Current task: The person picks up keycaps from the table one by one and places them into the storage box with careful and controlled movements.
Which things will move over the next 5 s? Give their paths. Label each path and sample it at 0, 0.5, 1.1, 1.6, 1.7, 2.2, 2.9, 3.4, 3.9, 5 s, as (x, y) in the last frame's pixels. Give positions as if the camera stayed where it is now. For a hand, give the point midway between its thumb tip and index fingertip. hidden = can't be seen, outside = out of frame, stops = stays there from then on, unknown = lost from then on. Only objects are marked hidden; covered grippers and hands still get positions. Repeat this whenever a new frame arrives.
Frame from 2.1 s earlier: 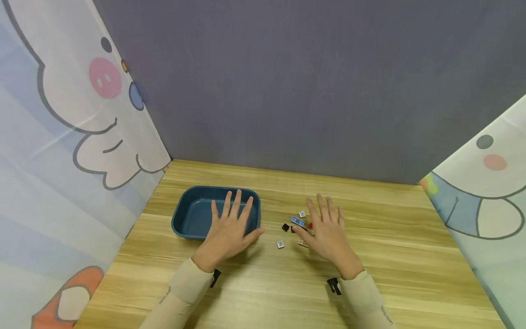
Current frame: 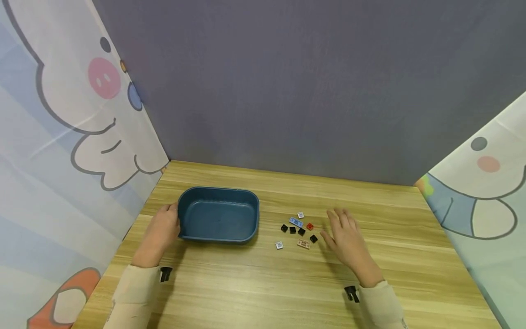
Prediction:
black square keycap: (313, 239) (313, 239) (313, 239) (313, 237) (313, 237) (314, 237) (294, 211) (261, 200) (237, 203) (242, 213)
right hand: (327, 226) (321, 244) (318, 248) (318, 248) (319, 248) (319, 246) (298, 218) (262, 205) (236, 208) (248, 211)

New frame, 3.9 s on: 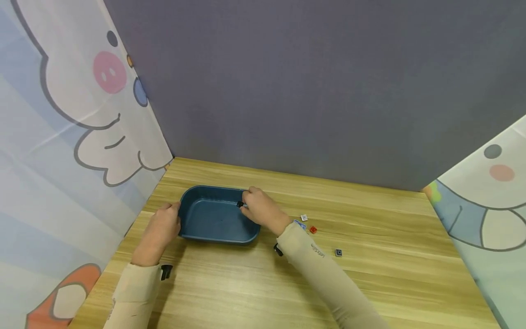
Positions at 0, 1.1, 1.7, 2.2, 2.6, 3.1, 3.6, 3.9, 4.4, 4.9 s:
black square keycap: (240, 204) (246, 213) stops
long blue keycap: (299, 224) (299, 224) (299, 224) (299, 224) (299, 224) (300, 225) (299, 224) (299, 222) (292, 213) (272, 208)
right hand: (240, 208) (252, 212) (283, 219) (305, 228) (308, 231) (307, 233) (307, 233) (307, 231) (299, 219) (277, 214)

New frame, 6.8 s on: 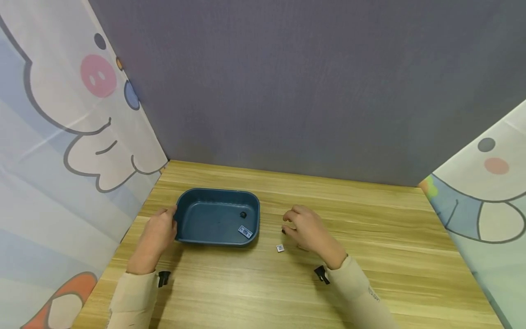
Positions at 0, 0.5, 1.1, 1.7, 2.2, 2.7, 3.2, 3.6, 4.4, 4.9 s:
long pale orange keycap: (304, 247) (304, 247) (304, 247) (304, 247) (302, 245) (290, 232) (257, 218) (245, 216) (247, 224) (247, 224)
right hand: (283, 229) (305, 240) (314, 254) (313, 256) (310, 254) (296, 241) (263, 224) (249, 222) (262, 219) (280, 220)

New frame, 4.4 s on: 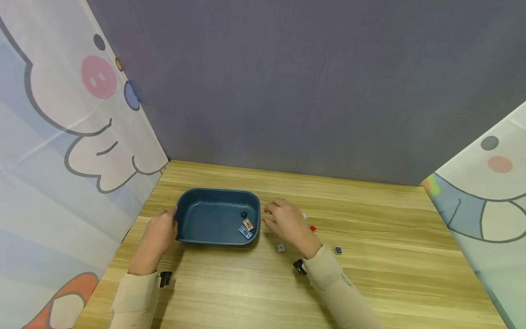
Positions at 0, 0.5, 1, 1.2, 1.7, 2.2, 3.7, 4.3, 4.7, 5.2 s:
black square keycap: (286, 230) (286, 230) (286, 230) (286, 230) (286, 230) (285, 229) (262, 214) (238, 225) (238, 235) (238, 235)
right hand: (263, 219) (281, 220) (287, 230) (287, 234) (289, 237) (289, 237) (265, 220) (237, 231) (241, 230) (266, 226)

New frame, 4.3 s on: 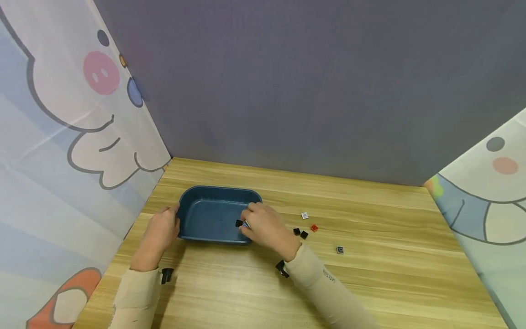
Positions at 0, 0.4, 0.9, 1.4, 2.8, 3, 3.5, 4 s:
black square keycap: (239, 223) (239, 234) stops
white square keycap: (305, 215) (305, 215) (305, 215) hidden (304, 216) (304, 216) (300, 213) (283, 206)
right hand: (239, 230) (242, 229) (268, 225) (289, 224) (307, 219) (308, 220) (303, 217) (285, 210)

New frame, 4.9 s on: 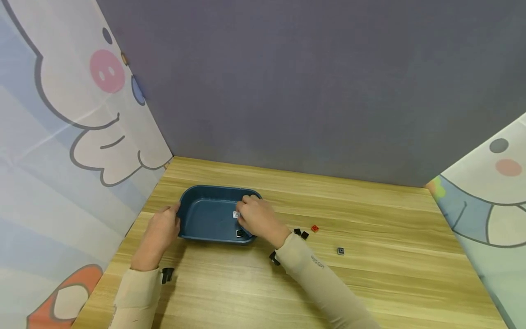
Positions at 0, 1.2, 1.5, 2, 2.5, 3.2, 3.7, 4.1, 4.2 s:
black square keycap: (305, 235) (305, 235) (305, 235) (305, 235) (305, 235) (305, 234) (297, 224) (279, 212) (275, 211)
right hand: (235, 219) (262, 219) (284, 223) (304, 230) (309, 243) (310, 242) (302, 232) (282, 218) (278, 216)

